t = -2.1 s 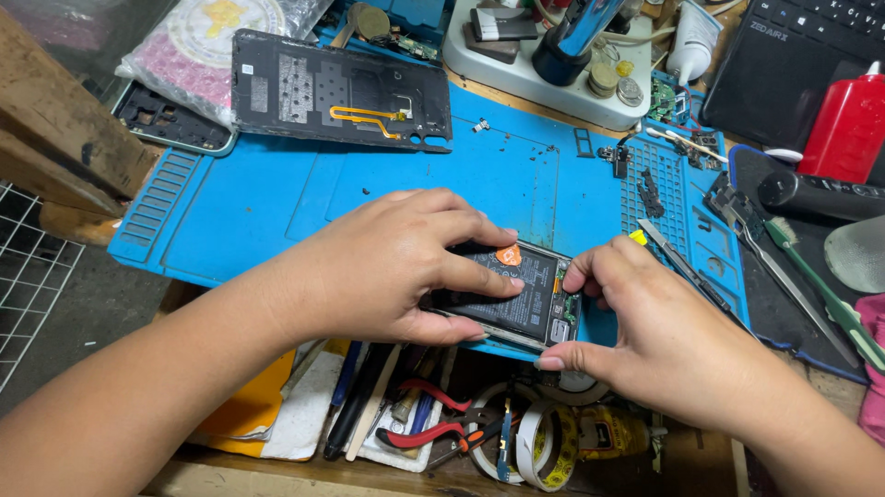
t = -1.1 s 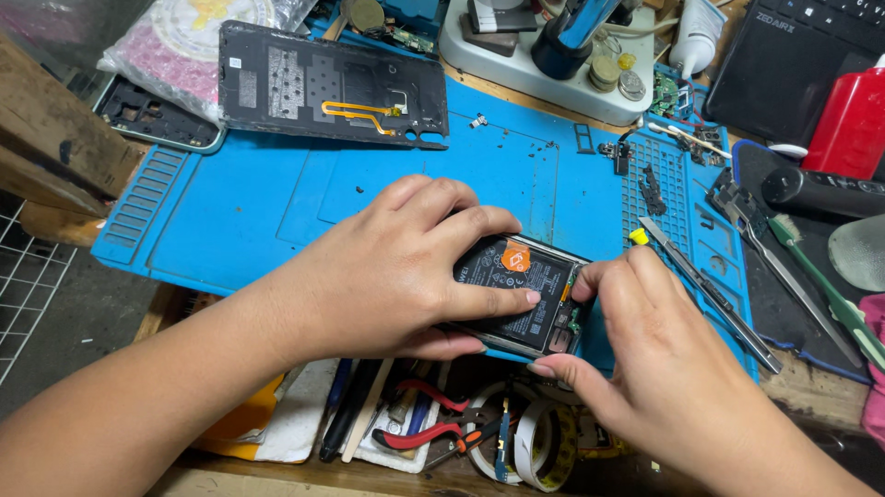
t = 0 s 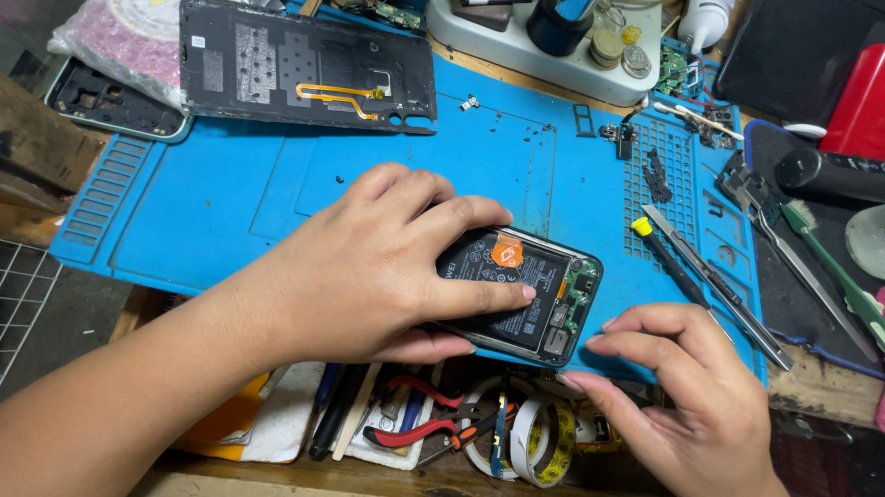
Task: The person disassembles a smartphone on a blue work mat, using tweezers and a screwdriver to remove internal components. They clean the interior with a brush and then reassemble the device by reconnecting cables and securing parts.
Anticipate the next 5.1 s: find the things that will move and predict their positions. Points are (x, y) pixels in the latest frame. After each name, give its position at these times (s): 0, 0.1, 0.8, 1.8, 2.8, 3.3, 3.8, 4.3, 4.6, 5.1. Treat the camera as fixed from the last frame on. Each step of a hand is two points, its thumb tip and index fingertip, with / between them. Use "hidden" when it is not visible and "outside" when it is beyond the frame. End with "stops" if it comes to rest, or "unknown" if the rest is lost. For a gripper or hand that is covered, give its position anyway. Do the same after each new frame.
opened smartphone with exposed battery: (498, 287) (498, 288) (502, 288) (497, 290) (513, 293) (514, 294) (514, 295) (513, 296) (511, 294) (506, 290)
flat metal pry blade: (716, 286) (716, 286) (716, 286) (690, 254) (624, 357) (622, 355) (620, 352) (618, 349) (611, 345) (610, 330)
left hand: (464, 350)/(525, 302) (465, 350)/(525, 302) (472, 348)/(532, 303) (471, 353)/(533, 303) (481, 347)/(547, 310) (481, 347)/(550, 311) (481, 348)/(550, 309) (481, 352)/(549, 313) (483, 349)/(548, 313) (480, 352)/(543, 306)
right hand: (577, 380)/(602, 344) (578, 381)/(604, 345) (571, 381)/(601, 337) (710, 279)/(727, 251) (623, 369)/(614, 333) (620, 370)/(618, 332) (607, 365)/(615, 330) (603, 357)/(607, 330) (603, 354)/(598, 331) (616, 341)/(613, 315)

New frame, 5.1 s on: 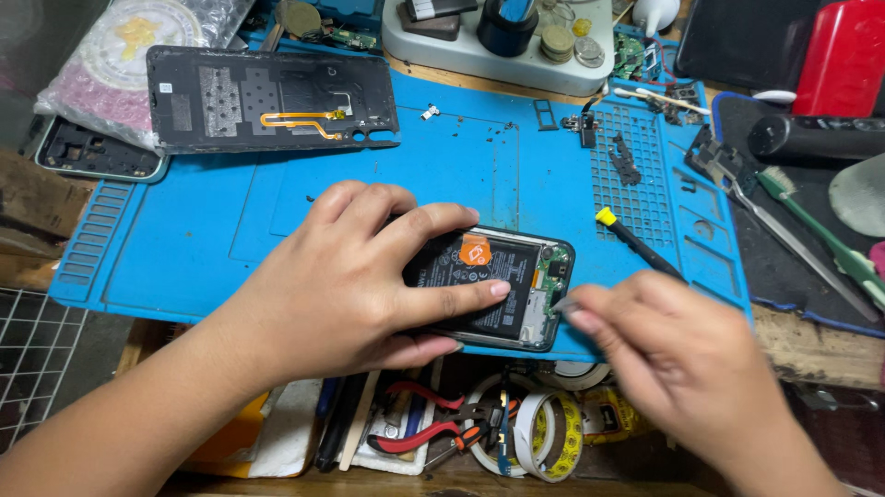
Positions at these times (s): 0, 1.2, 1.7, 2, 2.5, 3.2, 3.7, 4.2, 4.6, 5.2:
flat metal pry blade: (578, 309) (617, 439) (815, 151) (797, 177) (680, 253) (622, 276) (631, 291) (629, 289) (618, 286) (627, 305)
right hand: (587, 320)/(582, 294) (562, 458)/(541, 431) (756, 144)/(760, 135) (732, 163)/(780, 106) (651, 252)/(646, 213) (609, 289)/(597, 251) (608, 313)/(568, 263) (605, 311)/(564, 261) (596, 305)/(565, 263) (600, 327)/(557, 273)

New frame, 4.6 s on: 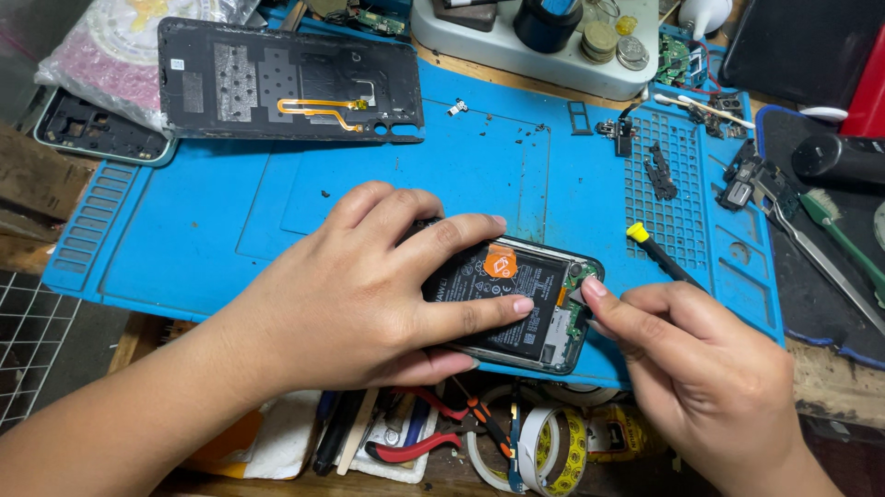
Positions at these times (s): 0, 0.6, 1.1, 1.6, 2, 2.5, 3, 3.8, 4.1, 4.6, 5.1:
opened smartphone with exposed battery: (491, 295) (493, 297) (469, 299) (480, 309) (481, 313) (483, 318) (487, 317) (485, 315) (486, 309) (476, 301) (473, 290)
flat metal pry blade: (650, 318) (658, 339) (621, 370) (579, 430) (576, 440) (605, 442) (604, 452) (559, 458) (695, 432) (693, 313) (668, 296)
left hand: (470, 363)/(529, 308) (470, 363)/(530, 308) (469, 379)/(564, 273) (488, 386)/(575, 284) (498, 388)/(582, 291) (505, 385)/(587, 307) (504, 390)/(588, 298) (498, 390)/(576, 321) (498, 388)/(570, 311) (490, 380)/(563, 302) (484, 379)/(555, 294)
right hand: (622, 334)/(594, 288) (624, 358)/(585, 299) (582, 388)/(544, 319) (566, 450)/(587, 322) (572, 462)/(568, 323) (555, 437)/(562, 321) (564, 442)/(586, 310) (545, 458)/(558, 336) (634, 428)/(637, 310) (706, 339)/(696, 279) (663, 320)/(614, 290)

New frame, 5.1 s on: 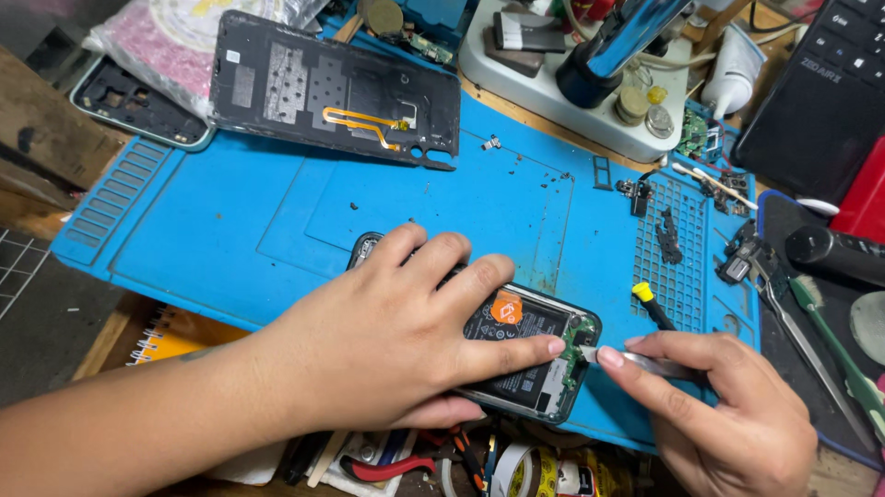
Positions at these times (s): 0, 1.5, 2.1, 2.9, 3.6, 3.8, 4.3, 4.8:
opened smartphone with exposed battery: (478, 333) (466, 333) (468, 338) (461, 341) (457, 353) (458, 354) (463, 348) (466, 341)
flat metal pry blade: (661, 367) (640, 371) (642, 373) (594, 388) (588, 354) (591, 336) (749, 333) (733, 362)
left hand: (476, 421)/(559, 351) (465, 421)/(541, 339) (467, 426)/(547, 344) (460, 427)/(543, 352) (456, 437)/(536, 369) (457, 435)/(540, 367) (461, 431)/(544, 360) (463, 427)/(552, 360)
right hand: (651, 388)/(612, 353) (622, 388)/(581, 344) (619, 393)/(580, 346) (591, 374)/(567, 330) (600, 354)/(574, 316) (591, 342)/(573, 311) (721, 352)/(741, 279) (656, 356)/(655, 331)

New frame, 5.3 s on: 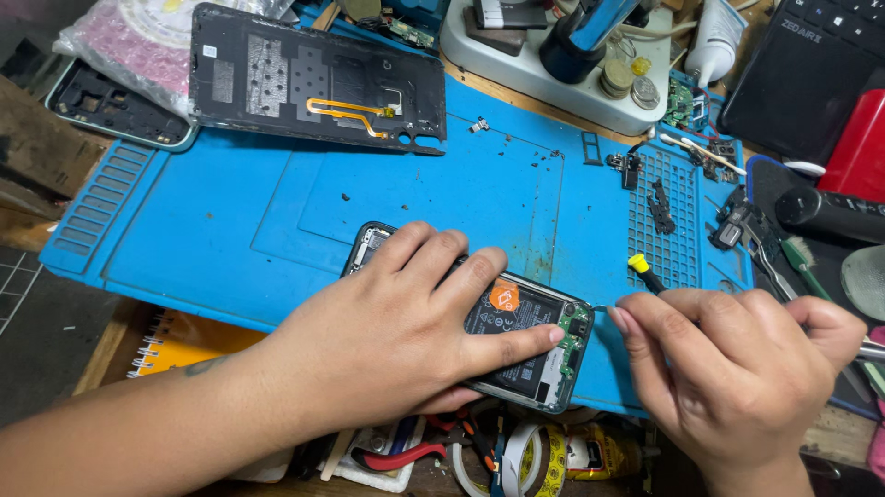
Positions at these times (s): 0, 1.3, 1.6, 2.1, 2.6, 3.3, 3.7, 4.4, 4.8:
flat metal pry blade: (719, 324) (690, 325) (675, 326) (661, 376) (665, 360) (676, 378) (628, 405) (619, 407) (610, 401)
left hand: (474, 403)/(562, 335) (481, 400)/(554, 333) (476, 400)/(556, 332) (480, 399)/(555, 331) (474, 406)/(553, 333) (479, 405)/(547, 331) (486, 412)/(547, 330) (483, 413)/(543, 327) (485, 409)/(546, 322)
right hand: (621, 308)/(635, 305) (623, 316)/(636, 304) (642, 328)/(648, 301) (644, 394)/(607, 366) (651, 390)/(615, 352) (653, 417)/(594, 356) (630, 449)/(581, 371) (610, 447)/(576, 364) (596, 435)/(565, 361)

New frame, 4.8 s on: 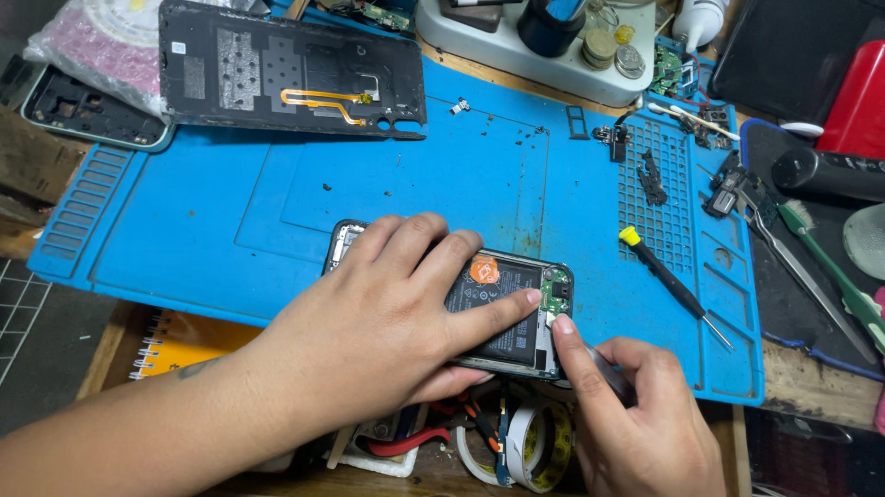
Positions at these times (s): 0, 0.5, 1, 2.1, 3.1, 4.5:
opened smartphone with exposed battery: (452, 301) (453, 302) (458, 302) (459, 303) (460, 327) (473, 271)
flat metal pry blade: (608, 373) (640, 365) (695, 300) (613, 256) (619, 333) (578, 351)
left hand: (479, 385)/(534, 295) (477, 388)/(534, 295) (475, 389)/(537, 305) (473, 389)/(536, 305) (461, 407)/(548, 359) (485, 432)/(501, 357)
right hand: (596, 407)/(561, 335) (627, 382)/(582, 323) (590, 302)/(588, 281) (579, 287)/(586, 274) (592, 346)/(599, 343) (590, 370)/(590, 348)

